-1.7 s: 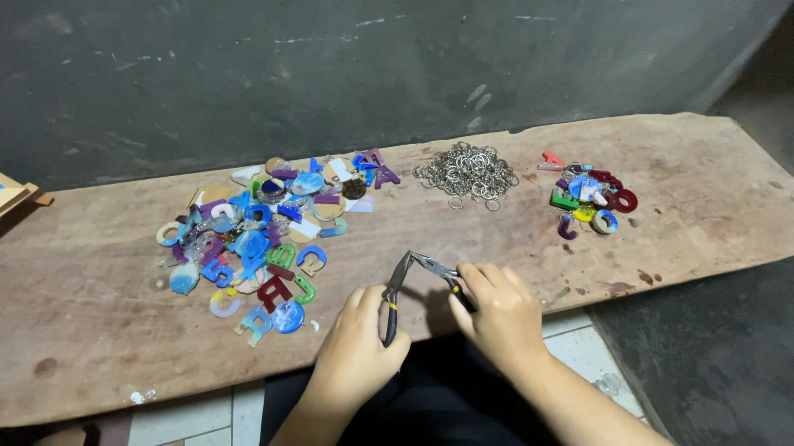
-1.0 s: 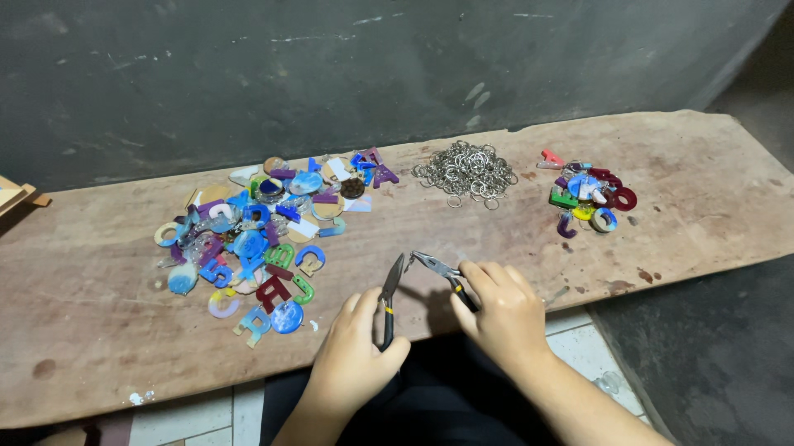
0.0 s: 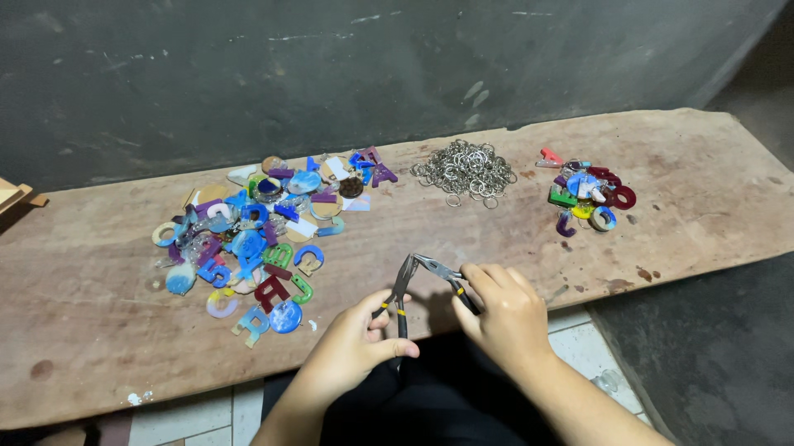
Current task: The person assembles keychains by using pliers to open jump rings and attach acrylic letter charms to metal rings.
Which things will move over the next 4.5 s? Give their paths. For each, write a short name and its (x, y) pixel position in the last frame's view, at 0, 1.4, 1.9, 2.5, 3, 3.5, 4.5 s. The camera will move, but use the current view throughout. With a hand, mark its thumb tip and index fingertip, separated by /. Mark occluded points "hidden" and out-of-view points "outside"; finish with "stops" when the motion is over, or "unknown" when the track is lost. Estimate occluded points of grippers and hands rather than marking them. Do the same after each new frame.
left hand: (420, 353)/(409, 296) (389, 340)/(399, 319) (391, 339)/(392, 328) (394, 343)/(390, 334) (400, 340)/(395, 327) (397, 340)/(387, 332) (407, 345)/(395, 338)
right hand: (461, 296)/(464, 274) (460, 294)/(465, 276) (462, 296)/(469, 276) (461, 297)/(465, 273) (447, 302)/(453, 282) (450, 302)/(455, 279) (454, 282)/(468, 278)

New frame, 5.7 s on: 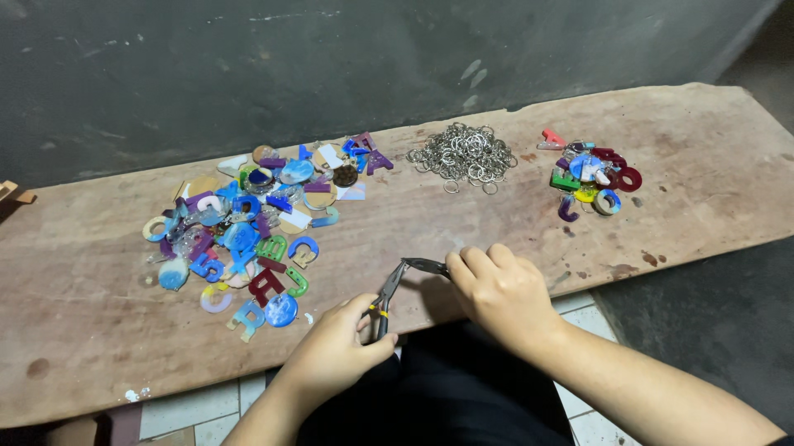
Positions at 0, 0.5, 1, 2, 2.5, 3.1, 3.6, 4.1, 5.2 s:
dark needle-nose pliers with black and yellow handles: (381, 306) (370, 273) (363, 280) (368, 298) (414, 333) (410, 330) (409, 330) (408, 332) (407, 338)
silver-jawed pliers with black and yellow handles: (447, 270) (441, 283) (444, 295) (469, 296) (480, 300) (476, 303) (474, 306) (474, 310) (476, 319)
metal key ring with chain and jump ring: (403, 266) (393, 270) (390, 278) (418, 284) (422, 281) (422, 281) (416, 285) (420, 284) (423, 294)
left hand: (392, 340)/(392, 312) (399, 279)/(376, 291) (390, 285)/(388, 281) (371, 311)/(382, 315) (424, 352)/(436, 346) (427, 355)/(401, 359) (427, 346)/(427, 347) (426, 352)/(421, 355) (439, 388)/(425, 354)
right hand: (463, 261)/(465, 272) (446, 296)/(449, 274) (452, 306)/(449, 284) (458, 310)/(459, 295) (467, 315)/(474, 294) (463, 318)/(468, 299) (462, 317)/(465, 302) (461, 320)/(465, 302) (459, 331)/(459, 314)

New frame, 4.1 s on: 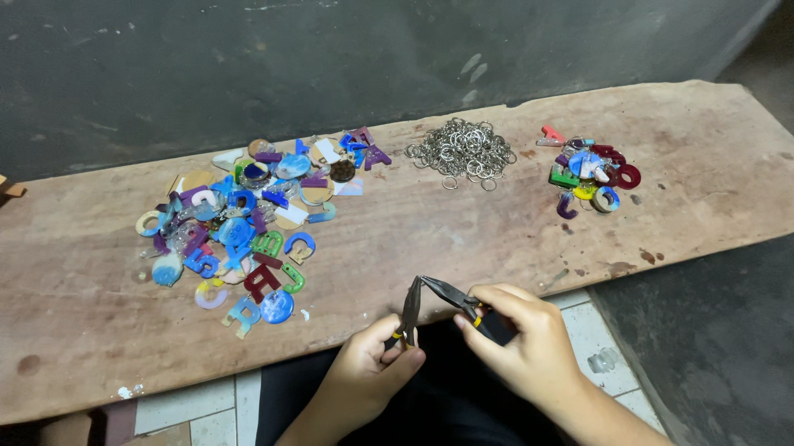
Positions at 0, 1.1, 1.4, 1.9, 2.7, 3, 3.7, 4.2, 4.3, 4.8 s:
dark needle-nose pliers with black and yellow handles: (406, 331) (405, 336) (405, 337) (401, 340) (405, 340) (403, 337) (404, 334) (405, 336) (405, 336) (420, 347)
silver-jawed pliers with black and yellow handles: (473, 308) (474, 317) (475, 317) (473, 317) (473, 319) (467, 314) (461, 315) (460, 319) (462, 321) (465, 326)
metal key ring with chain and jump ring: (418, 282) (421, 292) (421, 292) (417, 292) (411, 299) (405, 294) (407, 290) (400, 291) (405, 293) (407, 283)
left hand: (424, 350)/(419, 354) (437, 387)/(423, 353) (438, 389)/(409, 362) (424, 360)/(416, 361) (424, 358)/(408, 366) (422, 355)/(408, 362) (423, 347)/(413, 355) (425, 347)/(413, 357) (426, 348)/(420, 353) (437, 359)/(443, 356)
right hand: (459, 319)/(463, 301) (457, 330)/(457, 313) (458, 330)/(460, 314) (458, 330)/(460, 312) (457, 332)/(460, 316) (451, 327)/(449, 308) (446, 324)/(448, 305) (442, 333)/(436, 309) (443, 335)/(436, 312) (449, 347)/(450, 345)

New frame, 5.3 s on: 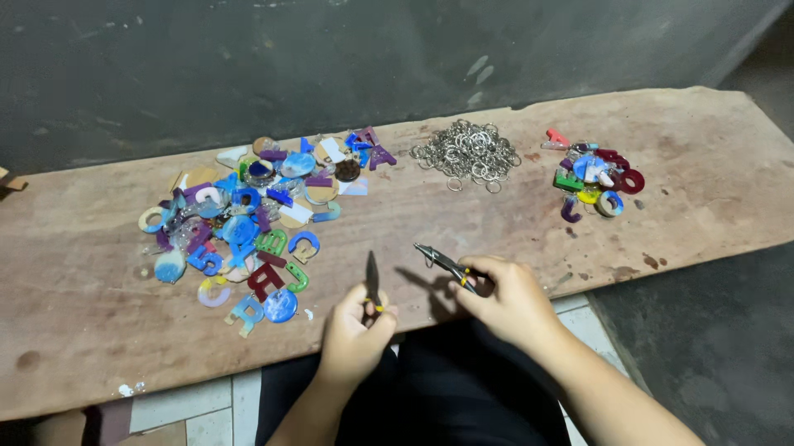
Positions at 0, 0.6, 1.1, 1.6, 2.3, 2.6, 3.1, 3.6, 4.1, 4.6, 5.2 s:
dark needle-nose pliers with black and yellow handles: (373, 299) (370, 269) (361, 278) (386, 280) (401, 321) (416, 324) (412, 326) (411, 327) (407, 334) (398, 332) (400, 336)
silver-jawed pliers with black and yellow handles: (462, 274) (449, 288) (455, 277) (448, 260) (471, 289) (474, 290) (472, 303) (472, 309) (469, 318) (463, 309) (466, 307)
metal key ring with chain and jump ring: (427, 258) (414, 277) (412, 282) (413, 265) (420, 269) (423, 272) (417, 279) (414, 282) (417, 290) (397, 280) (413, 294)
left hand: (393, 310)/(384, 313) (404, 275)/(390, 272) (388, 284)/(379, 268) (401, 296)/(391, 286) (406, 341)/(428, 321) (426, 358)/(437, 320) (416, 352)/(436, 318) (416, 351)/(432, 324) (423, 358)/(419, 343) (416, 360)/(399, 350) (418, 365)/(395, 354)
right hand: (455, 289)/(453, 273) (442, 304)/(431, 288) (463, 290)/(468, 275) (463, 264)/(462, 259) (467, 305)/(469, 282) (476, 306)/(478, 284) (468, 316)/(469, 297) (467, 324)/(467, 301) (471, 331)/(472, 311) (449, 323)/(453, 302) (451, 321)/(452, 303)

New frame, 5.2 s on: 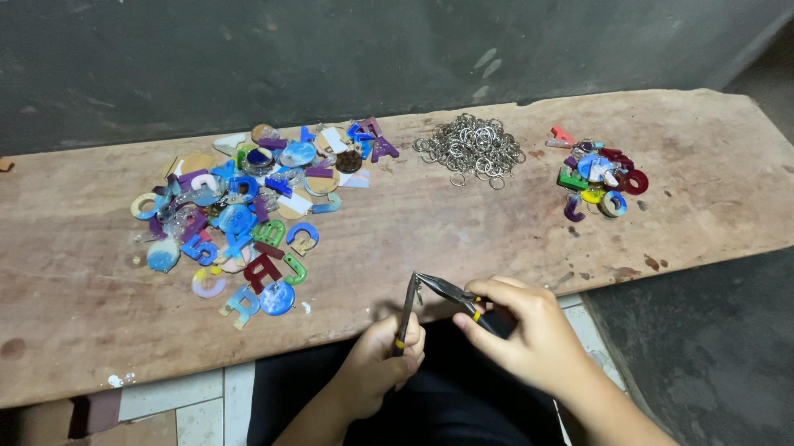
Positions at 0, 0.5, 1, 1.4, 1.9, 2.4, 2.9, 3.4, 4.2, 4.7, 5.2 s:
dark needle-nose pliers with black and yellow handles: (402, 332) (405, 340) (404, 337) (405, 332) (413, 314) (361, 291) (391, 276) stops
silver-jawed pliers with black and yellow handles: (473, 305) (473, 317) (465, 323) (464, 318) (467, 296) (454, 230) (434, 226) (435, 224) (429, 232) stops
metal key ring with chain and jump ring: (418, 290) (412, 288) (412, 288) (411, 286) (415, 270) (417, 209) (394, 211) (400, 212) (393, 225) (389, 232) (387, 232)
translucent blue letter charm: (326, 204) (326, 204) (326, 204) (326, 204) (328, 204) (329, 203) (330, 202) (343, 200) (365, 218) (364, 219) (372, 223)
left hand: (421, 363)/(398, 351) (419, 364)/(403, 358) (419, 355)/(397, 352) (414, 350)/(395, 346) (423, 350)/(422, 316) (378, 304)/(366, 287) (332, 233)/(322, 206) (342, 216)/(334, 208) (368, 220)/(368, 214) (380, 232)/(386, 226) (381, 231)/(383, 229)
right hand: (457, 319)/(458, 300) (456, 330)/(454, 315) (448, 340)/(443, 336) (448, 335)/(444, 334) (456, 308)/(460, 291) (445, 239)/(453, 230) (426, 235)/(433, 216) (429, 234)/(435, 214) (426, 240)/(428, 222) (421, 244)/(424, 225) (421, 244)/(424, 226)

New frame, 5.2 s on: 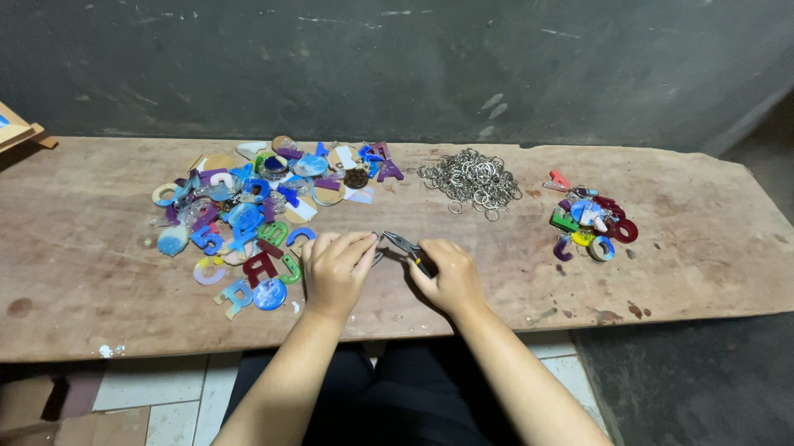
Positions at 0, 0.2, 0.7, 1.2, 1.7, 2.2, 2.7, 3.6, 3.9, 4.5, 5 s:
translucent blue letter charm: (364, 234) (367, 236) (374, 240) (377, 252) (375, 254) (376, 254) (373, 248) (379, 259) (381, 259) (381, 262) (386, 253)
left hand: (373, 243)/(375, 242) (372, 242)/(373, 242) (380, 247)/(367, 242) (373, 241)/(369, 241) (370, 242)/(366, 242) (372, 245)/(368, 246) (364, 245)/(361, 247) (373, 251)/(371, 253) (375, 252)/(375, 252) (374, 253)/(374, 253) (388, 257)/(381, 245)

